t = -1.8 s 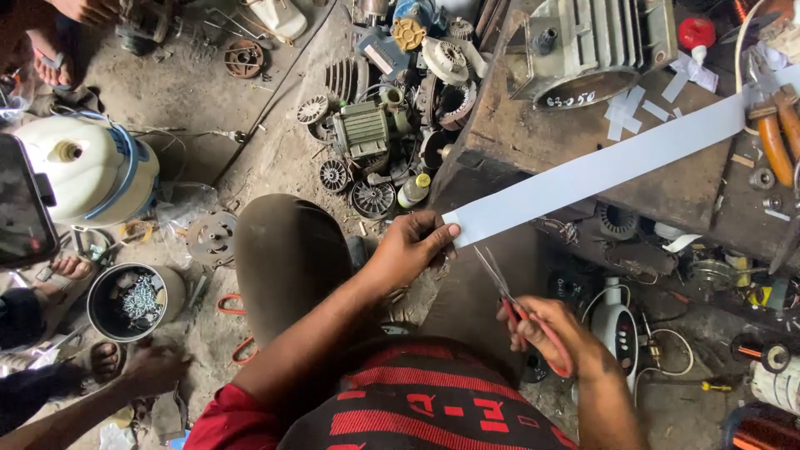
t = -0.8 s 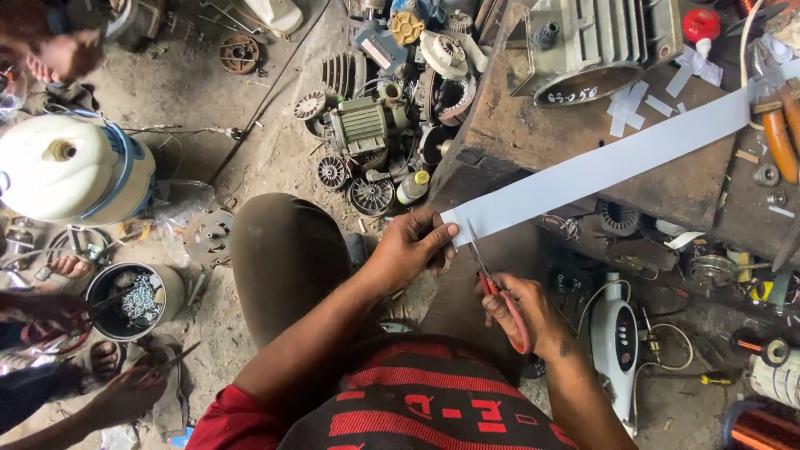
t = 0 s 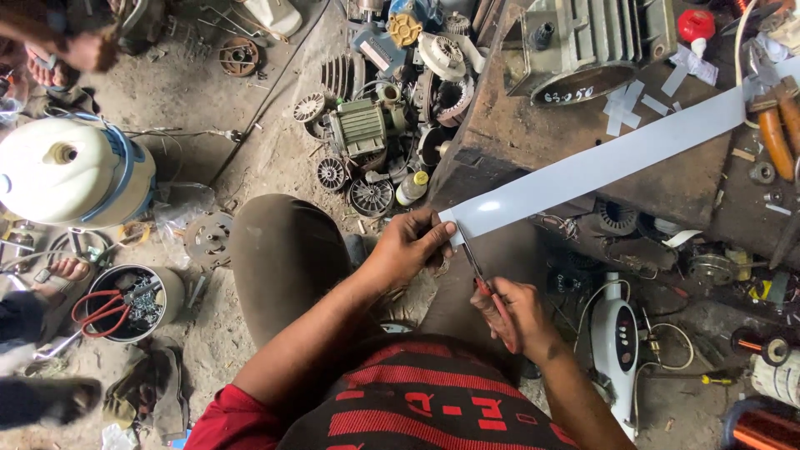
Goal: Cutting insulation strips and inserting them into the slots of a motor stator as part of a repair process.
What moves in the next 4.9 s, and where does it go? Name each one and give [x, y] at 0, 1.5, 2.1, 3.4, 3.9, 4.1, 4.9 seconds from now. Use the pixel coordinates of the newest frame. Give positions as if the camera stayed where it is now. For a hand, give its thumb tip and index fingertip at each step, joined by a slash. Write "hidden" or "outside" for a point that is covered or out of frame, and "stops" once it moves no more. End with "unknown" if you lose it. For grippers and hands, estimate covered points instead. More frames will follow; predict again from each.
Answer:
red-handled scissors: [486, 291] [605, 167] [573, 163] [489, 293] [482, 292] [479, 285] [570, 220]
long white insulation strip: [600, 166] [637, 160] [606, 169] [598, 174] [595, 171] [597, 168] [655, 161]
small white insulation template piece: [450, 225] [481, 220] [451, 224] [449, 229] [447, 227] [447, 225] [460, 237]
left hand: [454, 225]/[443, 244] [483, 218]/[471, 226] [463, 227]/[444, 221] [449, 229]/[443, 248] [450, 227]/[442, 246] [449, 226]/[439, 244] [466, 241]/[455, 259]
right hand: [473, 293]/[479, 304] [588, 181]/[630, 162] [556, 182]/[593, 163] [481, 302]/[486, 313] [474, 296]/[478, 310] [467, 294]/[473, 298] [596, 196]/[578, 207]

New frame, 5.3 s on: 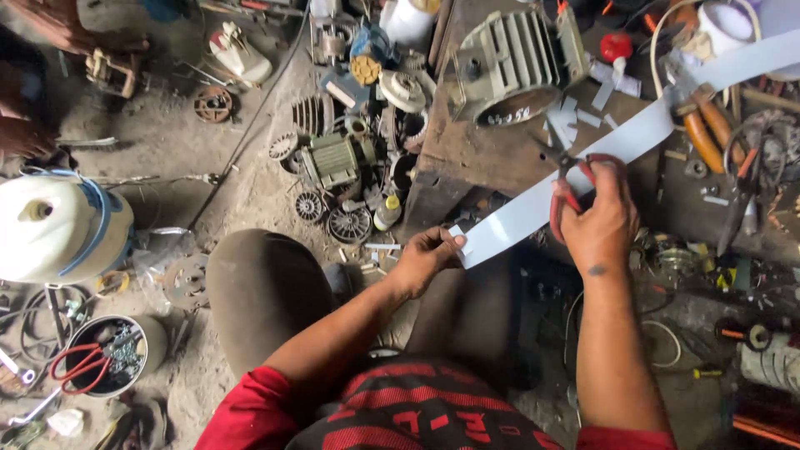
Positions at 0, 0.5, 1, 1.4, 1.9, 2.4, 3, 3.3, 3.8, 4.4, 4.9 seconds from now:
red-handled scissors: [569, 170] [558, 165] [577, 263] [479, 321] [462, 308] [455, 299] [464, 273] [605, 176] [567, 176] [541, 177] [475, 329]
long white insulation strip: [581, 171] [557, 184] [554, 187] [556, 186] [554, 186] [554, 183] [591, 178] [590, 185] [577, 188] [540, 188] [556, 195]
small white insulation template piece: [458, 238] [428, 247] [425, 246] [423, 247] [423, 248] [422, 248] [435, 268] [457, 256] [448, 244] [410, 252] [421, 255]
small white insulation piece: hidden hidden hidden hidden hidden hidden [443, 269] [575, 136] hidden hidden hidden
left hand: [466, 237]/[457, 247] [424, 246]/[423, 256] [429, 252]/[420, 266] [425, 252]/[418, 266] [426, 250]/[419, 267] [425, 250]/[416, 267] [435, 269]/[428, 289] [454, 260]/[449, 264] [446, 247]/[436, 247] [413, 255]/[414, 272] [423, 260]/[418, 276]
right hand: [555, 182]/[587, 165] [549, 182]/[580, 167] [587, 246]/[558, 245] [482, 343]/[470, 335] [454, 320]/[460, 324] [442, 306]/[451, 314] [451, 284]/[462, 290] [583, 177]/[604, 174] [550, 193]/[588, 172] [522, 203]/[559, 182] [471, 345]/[466, 341]

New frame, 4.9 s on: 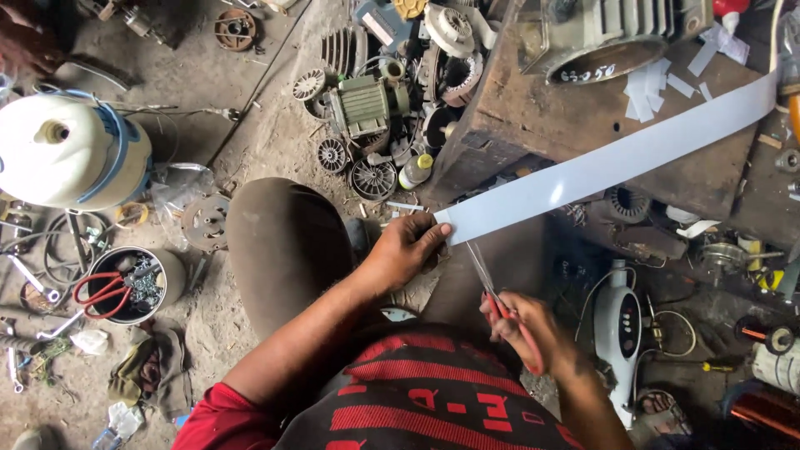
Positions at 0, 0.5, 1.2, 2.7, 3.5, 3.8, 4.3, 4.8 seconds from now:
red-handled scissors: [496, 304] [482, 293] [472, 274] [633, 138] [632, 228] [510, 312] [487, 295] [480, 275]
long white insulation strip: [610, 165] [612, 164] [615, 168] [630, 157] [601, 168] [606, 169] [609, 169] [617, 171]
small white insulation template piece: [445, 224] [446, 226] [447, 231] [464, 217] [446, 222] [447, 227] [450, 227] [453, 230]
left hand: [447, 229]/[440, 246] [447, 229]/[444, 250] [450, 232]/[444, 255] [458, 221]/[454, 220] [448, 227]/[444, 245] [452, 233]/[445, 253] stops
right hand: [492, 321]/[485, 315] [469, 301]/[476, 301] [461, 281]/[470, 286] [616, 161]/[658, 137] [605, 222]/[634, 206] [512, 327]/[495, 320] [478, 307]/[478, 301] [470, 282]/[474, 280]

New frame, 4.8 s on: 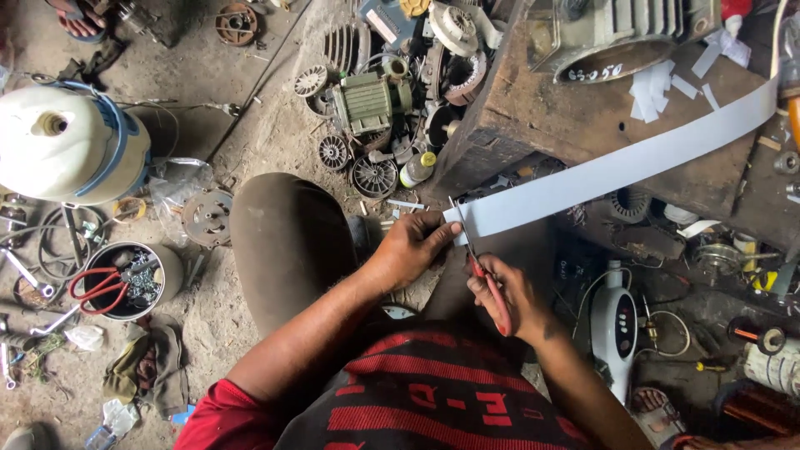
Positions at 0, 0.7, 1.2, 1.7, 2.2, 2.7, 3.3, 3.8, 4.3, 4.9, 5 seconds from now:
red-handled scissors: [479, 270] [543, 242] [627, 149] [634, 143] [610, 129] [514, 319] [476, 288] [474, 285] [473, 286] [470, 280] [467, 270]
long white insulation strip: [621, 167] [691, 152] [657, 149] [618, 175] [607, 159] [607, 170] [606, 167] [608, 167] [609, 166] [609, 163] [616, 170]
small white insulation template piece: [454, 224] [481, 229] [483, 213] [454, 219] [442, 226] [440, 225] [438, 225] [440, 225] [440, 225] [436, 223] [441, 227]
left hand: [458, 225]/[449, 251] [484, 237]/[468, 264] [488, 212]/[479, 222] [453, 224]/[435, 210] [442, 227]/[438, 251] [445, 231]/[437, 250] [440, 221]/[434, 250] [440, 223]/[434, 249] [441, 223]/[434, 250] [438, 221]/[432, 248] [445, 226]/[435, 252]
right hand: [469, 277]/[472, 275] [541, 224]/[537, 230] [602, 165]/[648, 145] [610, 164]/[658, 150] [590, 148]/[635, 135] [515, 338]/[494, 323] [470, 303]/[473, 307] [471, 297]/[469, 300] [469, 299]/[468, 305] [462, 291]/[467, 297] [461, 279]/[465, 286]

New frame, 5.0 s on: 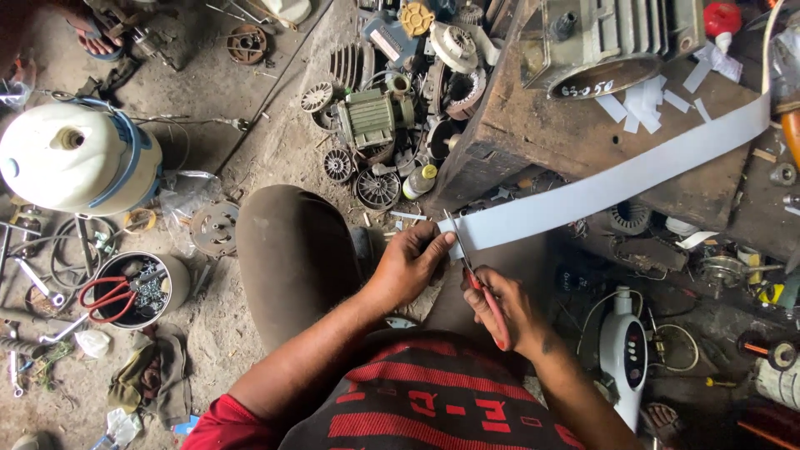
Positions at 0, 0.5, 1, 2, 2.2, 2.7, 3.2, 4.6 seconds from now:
red-handled scissors: [474, 279] [496, 259] [627, 199] [610, 167] [612, 171] [604, 155] outside [465, 291]
long white insulation strip: [619, 181] [710, 176] [700, 170] [611, 174] [621, 184] [603, 168] [616, 166] [586, 169]
small white insulation template piece: [449, 235] [466, 255] [474, 251] [452, 228] [452, 225] [427, 203] [414, 212] [421, 216]
left hand: [452, 233]/[442, 259] [467, 253]/[456, 283] [479, 253]/[465, 262] [446, 235]/[453, 235] [452, 228]/[443, 254] [426, 213]/[424, 237] [415, 221]/[409, 246] [422, 221]/[422, 240]
right hand: [467, 287]/[471, 295] [482, 263]/[489, 273] [621, 225]/[656, 189] [594, 192]/[630, 159] [596, 188]/[631, 166] [592, 179]/[634, 148] [789, 185]/outside [463, 306]/[456, 311]

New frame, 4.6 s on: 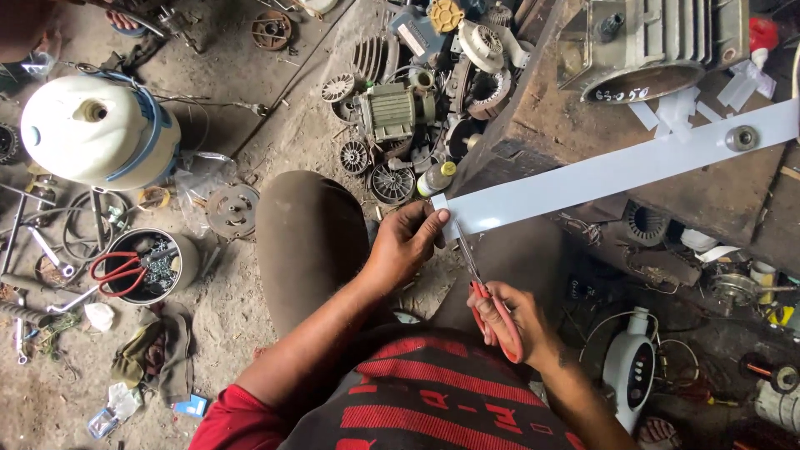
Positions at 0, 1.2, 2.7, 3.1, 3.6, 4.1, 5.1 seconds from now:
red-handled scissors: [481, 289] [470, 271] [602, 169] [524, 304] [480, 281] [478, 280] [706, 150]
long white insulation strip: [619, 171] [626, 175] [622, 165] [621, 168] [624, 169] [629, 169] [669, 163]
small white insulation template piece: [442, 210] [445, 218] [448, 206] [450, 208] [452, 210] [450, 211] [475, 218]
left hand: [444, 216]/[442, 234] [448, 214]/[440, 239] [451, 210]/[444, 232] [453, 209]/[444, 232] [454, 213]/[446, 235] [455, 213]/[446, 234] [476, 225]/[472, 233]
right hand: [479, 304]/[471, 308] [463, 279]/[465, 290] [591, 189]/[631, 162] [516, 314]/[506, 305] [475, 288]/[475, 300] [468, 289]/[472, 299] [672, 153]/[694, 156]

